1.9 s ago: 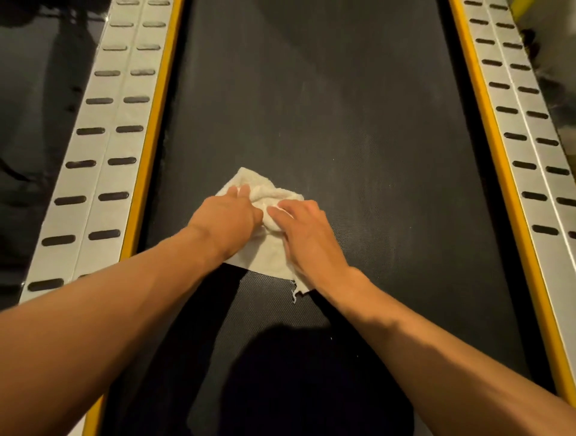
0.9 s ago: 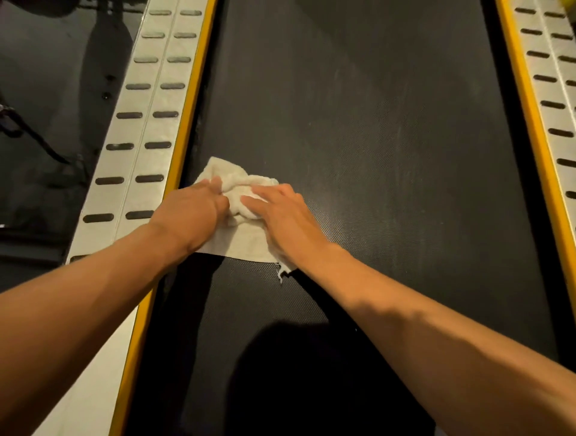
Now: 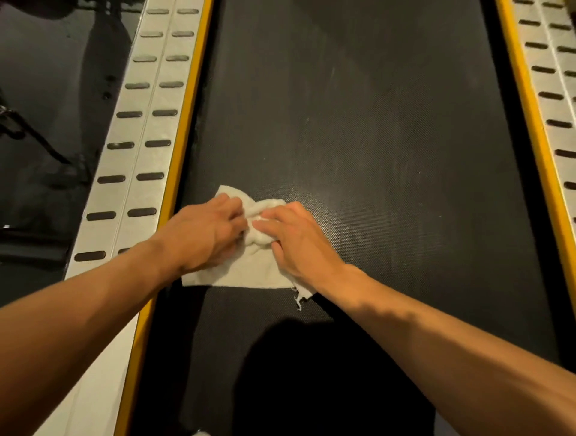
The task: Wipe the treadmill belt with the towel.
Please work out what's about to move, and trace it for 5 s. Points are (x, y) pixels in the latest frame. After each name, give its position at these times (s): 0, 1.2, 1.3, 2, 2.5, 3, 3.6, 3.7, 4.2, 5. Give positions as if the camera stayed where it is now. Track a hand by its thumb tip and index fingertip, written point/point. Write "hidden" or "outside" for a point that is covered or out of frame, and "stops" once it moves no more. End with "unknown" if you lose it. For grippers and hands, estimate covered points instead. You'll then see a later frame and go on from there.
white towel: (253, 241) (345, 263) (346, 264) (394, 276) (449, 287) (488, 303) (475, 306) (438, 305) (414, 295) (370, 318)
left hand: (242, 248)/(237, 236) (330, 260)/(329, 243) (335, 255)/(329, 241) (381, 267)/(377, 259) (435, 294)/(426, 278) (464, 295)/(486, 272) (451, 304)/(439, 290) (419, 303)/(406, 293) (394, 302)/(389, 292) (343, 335)/(349, 318)
right hand: (278, 243)/(258, 231) (365, 252)/(348, 239) (368, 252)/(348, 238) (432, 277)/(410, 257) (479, 293)/(461, 267) (521, 306)/(502, 279) (486, 315)/(484, 291) (452, 315)/(451, 292) (428, 306)/(423, 276) (380, 326)/(382, 297)

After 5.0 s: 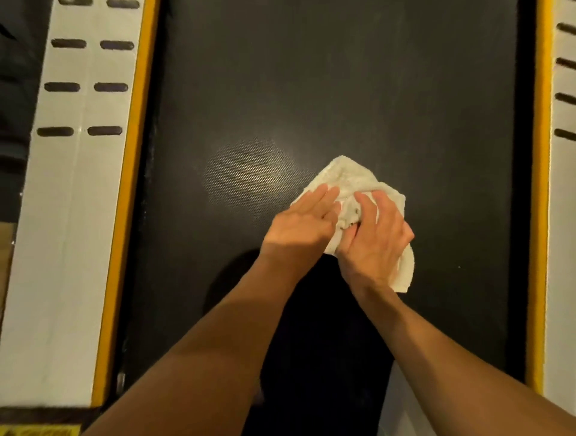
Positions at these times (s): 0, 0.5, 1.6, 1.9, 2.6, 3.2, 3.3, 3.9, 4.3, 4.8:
white towel: (350, 214) (350, 212) (259, 241) (247, 250) (205, 286) (276, 305) (275, 297) (346, 321) (388, 314) (421, 340)
left hand: (324, 226)/(330, 217) (332, 216)/(342, 192) (233, 261)/(238, 231) (222, 267)/(227, 233) (188, 295)/(176, 290) (253, 314)/(244, 302) (258, 309)/(247, 296) (331, 323)/(318, 311) (373, 319)/(362, 306) (416, 350)/(401, 333)
right hand: (358, 222)/(363, 195) (354, 218)/(362, 195) (278, 246)/(261, 219) (255, 233)/(246, 219) (209, 276)/(196, 253) (284, 291)/(270, 277) (282, 291)/(268, 278) (367, 324)/(344, 293) (408, 320)/(389, 290) (433, 351)/(419, 323)

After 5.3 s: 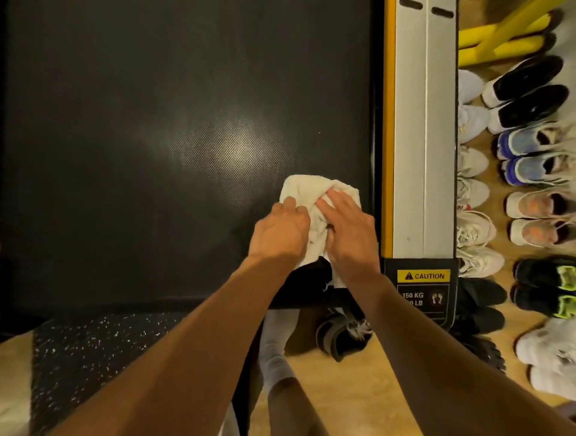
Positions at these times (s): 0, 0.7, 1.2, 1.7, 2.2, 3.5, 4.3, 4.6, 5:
white towel: (317, 220) (268, 240) (217, 236) (176, 234) (96, 262) (66, 304) (131, 319) (225, 308) (309, 310)
left hand: (299, 223)/(296, 213) (249, 246)/(243, 239) (200, 240)/(193, 234) (154, 247)/(144, 240) (69, 286)/(44, 264) (44, 316)/(43, 313) (133, 325)/(123, 325) (219, 315)/(210, 308) (296, 314)/(293, 311)
right hand: (318, 224)/(319, 202) (283, 253)/(273, 215) (235, 240)/(225, 208) (185, 240)/(168, 209) (116, 261)/(84, 234) (69, 300)/(44, 289) (149, 322)/(132, 305) (235, 310)/(222, 296) (312, 311)/(309, 293)

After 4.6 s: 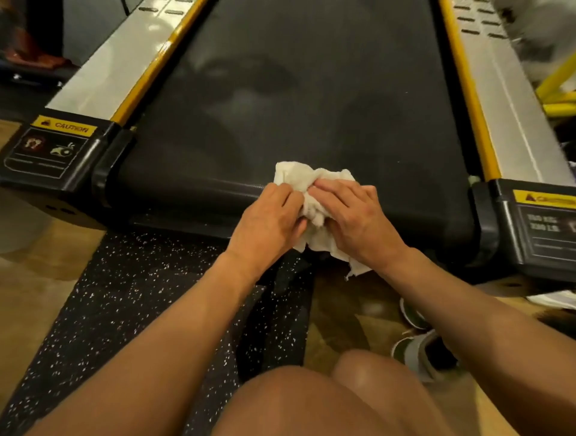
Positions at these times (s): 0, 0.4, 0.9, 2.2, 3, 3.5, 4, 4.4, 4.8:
white towel: (312, 209) (407, 226) (429, 239) (145, 221) (184, 193) (256, 177) (400, 187) (397, 193) (402, 184)
left hand: (306, 214)/(296, 209) (391, 232)/(389, 223) (398, 247)/(408, 240) (141, 217)/(141, 218) (180, 190)/(170, 160) (271, 172)/(270, 156) (405, 176)/(408, 156) (406, 191)/(410, 164) (390, 178)/(397, 163)
right hand: (322, 216)/(313, 190) (410, 231)/(409, 201) (430, 244)/(441, 217) (149, 225)/(147, 219) (202, 164)/(190, 164) (280, 177)/(286, 168) (428, 171)/(421, 160) (430, 185)/(428, 167) (436, 167)/(430, 163)

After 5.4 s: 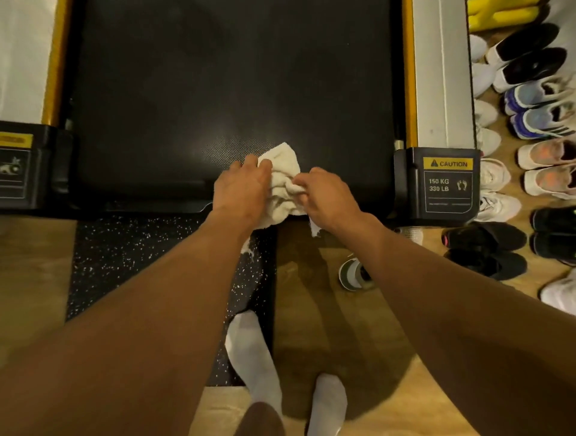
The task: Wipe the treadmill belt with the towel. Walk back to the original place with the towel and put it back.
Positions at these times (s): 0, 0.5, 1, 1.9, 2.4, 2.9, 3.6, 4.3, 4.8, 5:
white towel: (282, 187) (200, 192) hidden hidden hidden hidden hidden hidden hidden hidden
left hand: (266, 185)/(263, 166) (180, 172)/(178, 172) unknown
right hand: (295, 192)/(294, 190) (219, 140)/(216, 137) unknown

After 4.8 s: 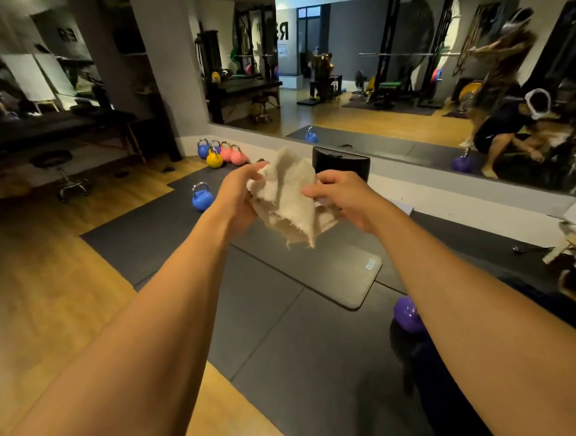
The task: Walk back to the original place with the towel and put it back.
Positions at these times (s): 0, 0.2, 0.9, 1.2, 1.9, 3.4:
white towel: (290, 198) (293, 162) (316, 102) (327, 89) (332, 99) (341, 149)
left hand: (267, 174)/(277, 166) (287, 135)/(284, 145) (308, 92)/(308, 91) (318, 82)/(318, 82) (325, 95)/(326, 93) (337, 150)/(338, 151)
right hand: (302, 191)/(303, 188) (296, 154)/(296, 148) (330, 93)/(331, 87) (339, 80)/(339, 77) (342, 95)/(342, 92) (342, 150)/(344, 151)

